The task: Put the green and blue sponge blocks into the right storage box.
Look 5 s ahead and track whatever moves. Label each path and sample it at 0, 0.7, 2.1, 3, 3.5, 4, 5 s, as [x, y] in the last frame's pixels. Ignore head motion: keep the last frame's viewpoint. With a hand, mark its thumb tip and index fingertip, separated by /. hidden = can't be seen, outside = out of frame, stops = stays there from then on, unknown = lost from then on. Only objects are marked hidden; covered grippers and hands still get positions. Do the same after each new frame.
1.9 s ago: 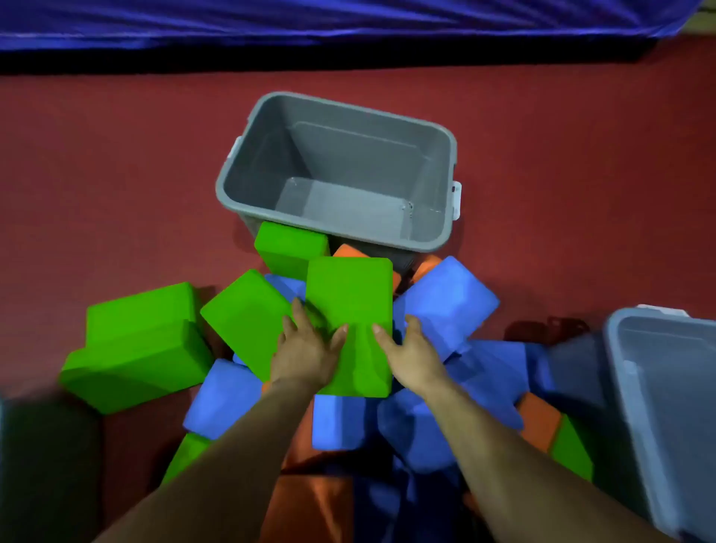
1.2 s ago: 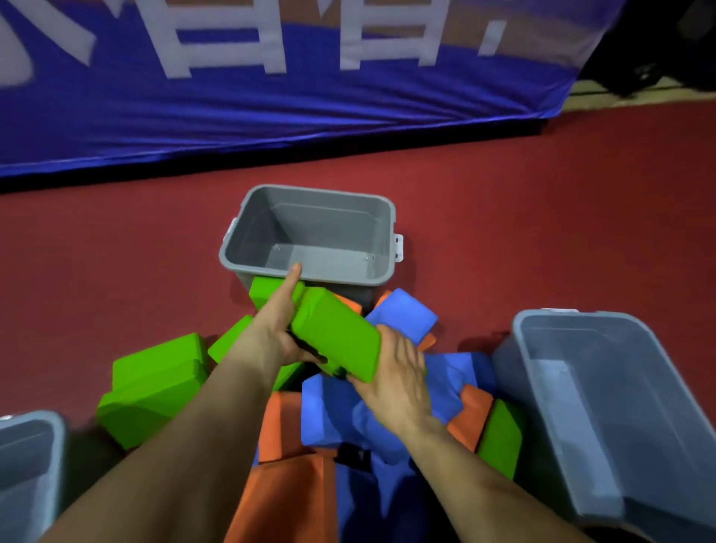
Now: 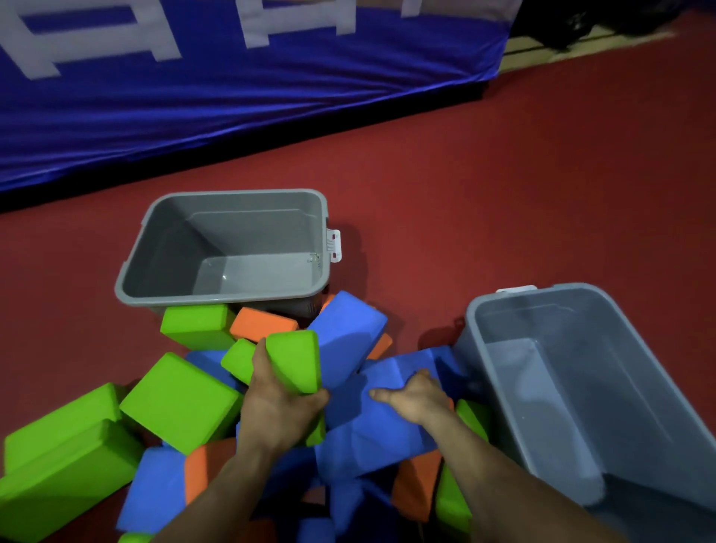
green sponge block: [298, 369] [605, 328] [523, 328] [503, 331] stops
blue sponge block: [375, 425] [620, 403] [527, 362] [512, 368] stops
orange sponge block: [420, 479] [420, 479] [420, 479] [415, 471] [415, 475] [410, 464] [533, 521]
green sponge block: [461, 470] [461, 470] [461, 470] [467, 456] [460, 458] [465, 456] [649, 458]
left hand: [325, 394]/[267, 339] [684, 380]/[622, 284] [520, 335]/[512, 309] [462, 423]/[432, 383] [456, 426]/[423, 384] [465, 411]/[408, 393] [550, 357]/[550, 400]
right hand: [367, 389]/[421, 371] [687, 357]/outside [523, 344]/[535, 379] [465, 449]/[494, 443] [437, 465]/[490, 438] [453, 462]/[494, 422] outside/[695, 402]

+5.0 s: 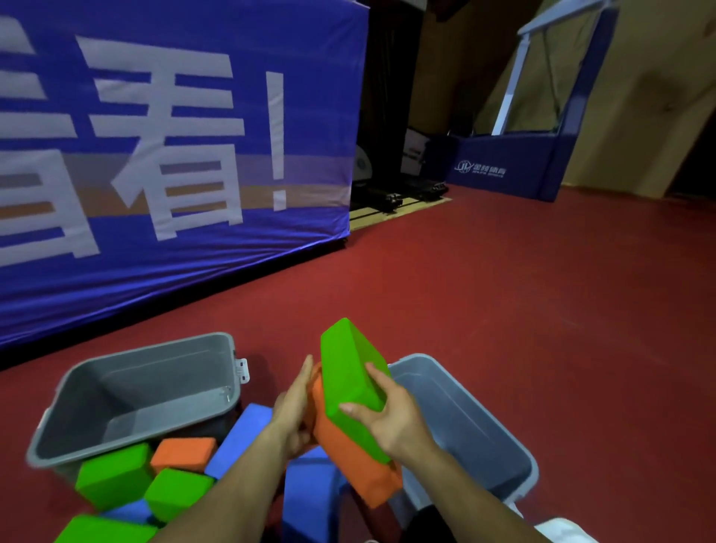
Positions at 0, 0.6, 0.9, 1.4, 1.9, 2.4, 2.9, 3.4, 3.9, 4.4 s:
orange sponge block: [349, 450] [355, 383] [373, 363] [404, 347] [428, 331] [430, 342] [424, 348] [425, 351] [422, 362] [419, 381]
green sponge block: [356, 384] [404, 377] [412, 385] [439, 361] [448, 348] [445, 359] [438, 364] [436, 368] [429, 379] [424, 403]
left hand: [319, 359]/[336, 385] [353, 375]/[334, 348] [369, 371]/[355, 341] [413, 329]/[405, 339] [442, 317]/[434, 323] [441, 331]/[438, 332] [434, 336]/[433, 337] [437, 338]/[431, 343] [427, 352]/[423, 354] [416, 380]/[416, 370]
right hand: [335, 408]/[364, 361] [428, 329]/[435, 363] [437, 329]/[449, 363] [433, 343]/[438, 341] [454, 331]/[453, 339] [450, 348]/[449, 353] [442, 353]/[440, 359] [444, 355]/[446, 360] [432, 366]/[433, 376] [430, 394]/[439, 408]

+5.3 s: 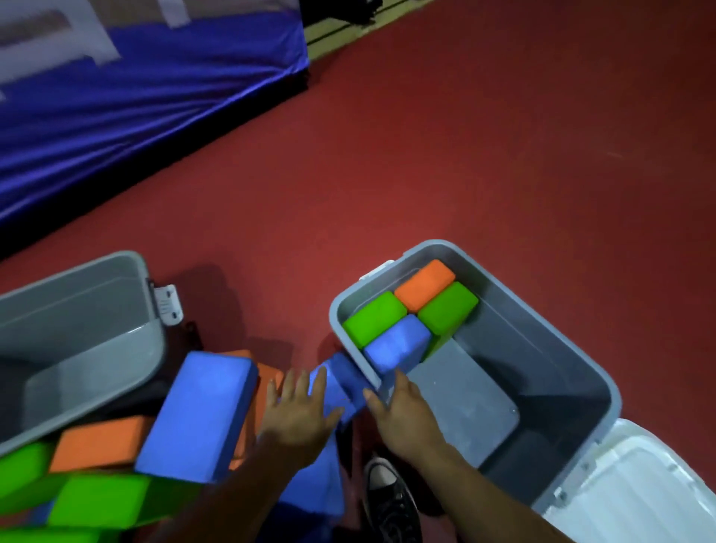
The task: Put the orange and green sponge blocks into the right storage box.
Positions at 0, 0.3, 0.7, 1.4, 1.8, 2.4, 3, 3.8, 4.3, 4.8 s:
blue sponge block: [313, 481] [313, 481] [301, 454] [262, 448] [260, 458] [163, 443] outside hidden [367, 371] [510, 332]
blue sponge block: [341, 384] [341, 384] [341, 384] [322, 402] [327, 414] [289, 408] hidden hidden [642, 503] [592, 386]
left hand: [339, 420]/[315, 401] [325, 459]/[301, 417] [316, 442]/[304, 402] [271, 445]/[257, 404] [266, 473]/[257, 422] [184, 438]/[136, 398] outside unknown
right hand: [366, 390]/[397, 370] [323, 412]/[349, 401] [319, 391]/[333, 388] [313, 412]/[301, 363] [323, 426]/[319, 377] [270, 407]/[306, 362] outside/[380, 482] unknown

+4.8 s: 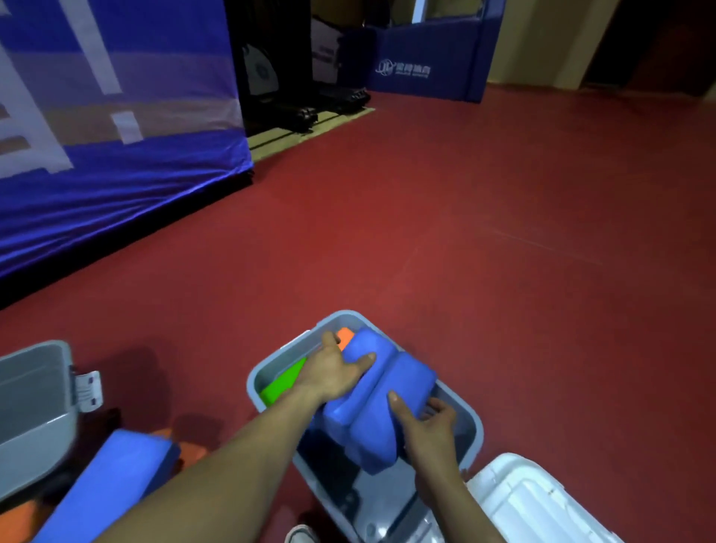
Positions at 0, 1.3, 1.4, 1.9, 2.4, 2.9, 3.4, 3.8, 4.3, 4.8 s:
blue sponge block: [356, 378] [335, 418] stops
blue sponge block: [392, 409] [359, 444] [353, 438] [352, 448] stops
green sponge block: outside outside outside outside outside outside outside outside outside [191, 435]
blue sponge block: [110, 487] [110, 487] [110, 487] [110, 487] [101, 497] [130, 494] [103, 472] outside outside [275, 402]
left hand: [372, 356]/[341, 349] [330, 429]/[319, 390] [314, 427]/[306, 383] [102, 531]/[66, 480] outside outside outside outside outside [192, 363]/[172, 394]
right hand: [385, 391]/[415, 400] [337, 439]/[375, 439] [330, 431]/[375, 415] [120, 487]/[185, 434] [85, 495]/[137, 465] [114, 474]/[154, 440] [78, 464]/[146, 432] outside/[45, 468] outside [259, 411]/[310, 396]

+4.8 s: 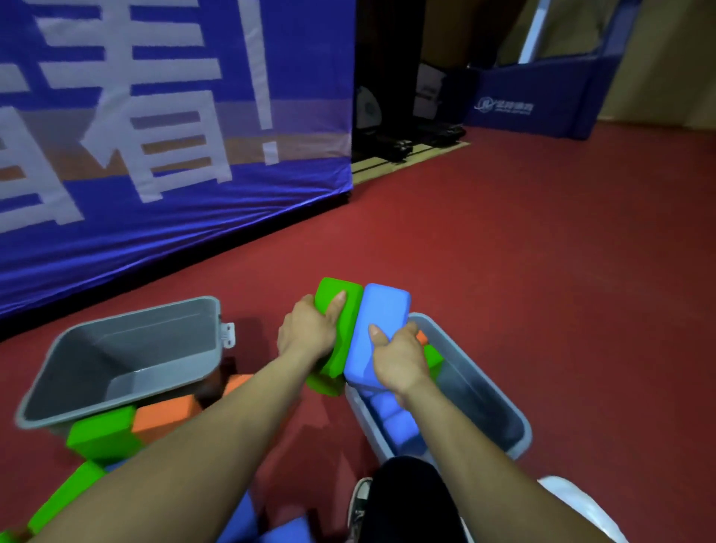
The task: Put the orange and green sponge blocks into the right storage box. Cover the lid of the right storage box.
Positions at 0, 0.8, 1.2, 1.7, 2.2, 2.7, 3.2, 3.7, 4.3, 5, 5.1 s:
green sponge block: [335, 333] [473, 346] [458, 354] [445, 370] [441, 379] [436, 377] stops
blue sponge block: [377, 334] [496, 369] [475, 376] [459, 390] [453, 399] stops
left hand: [344, 291]/[324, 312] [485, 323]/[474, 328] [467, 335]/[459, 340] [450, 356]/[442, 344] [444, 373]/[429, 359] [379, 337]/[358, 337] [167, 401]/[133, 362] [11, 476]/outside [149, 442]/[127, 421] [195, 391]/[173, 361] [228, 377]/[206, 346]
right hand: [374, 327]/[401, 332] [496, 350]/[512, 369] [476, 364]/[493, 379] [458, 382]/[474, 395] [450, 393]/[471, 410] [393, 352]/[423, 348] [201, 390]/[249, 359] [65, 460]/[122, 416] [163, 420]/[200, 395] [209, 390]/[247, 364] [236, 376]/[272, 353]

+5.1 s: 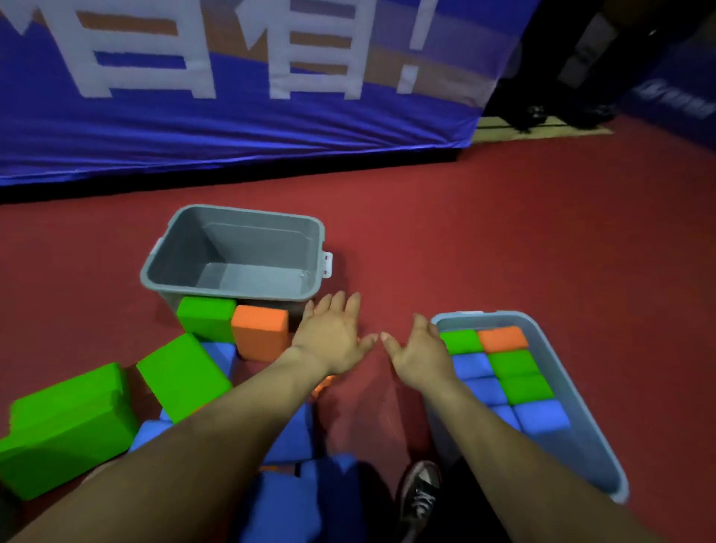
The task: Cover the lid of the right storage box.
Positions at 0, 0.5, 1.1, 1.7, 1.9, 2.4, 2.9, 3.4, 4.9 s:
white storage box lid: outside outside outside outside outside outside outside outside [654, 407]
left hand: [376, 332]/[354, 288] [598, 471]/[599, 429] outside outside outside outside outside outside [588, 312]/[604, 293]
right hand: [384, 334]/[416, 320] [601, 464]/[626, 479] outside outside outside outside outside outside outside

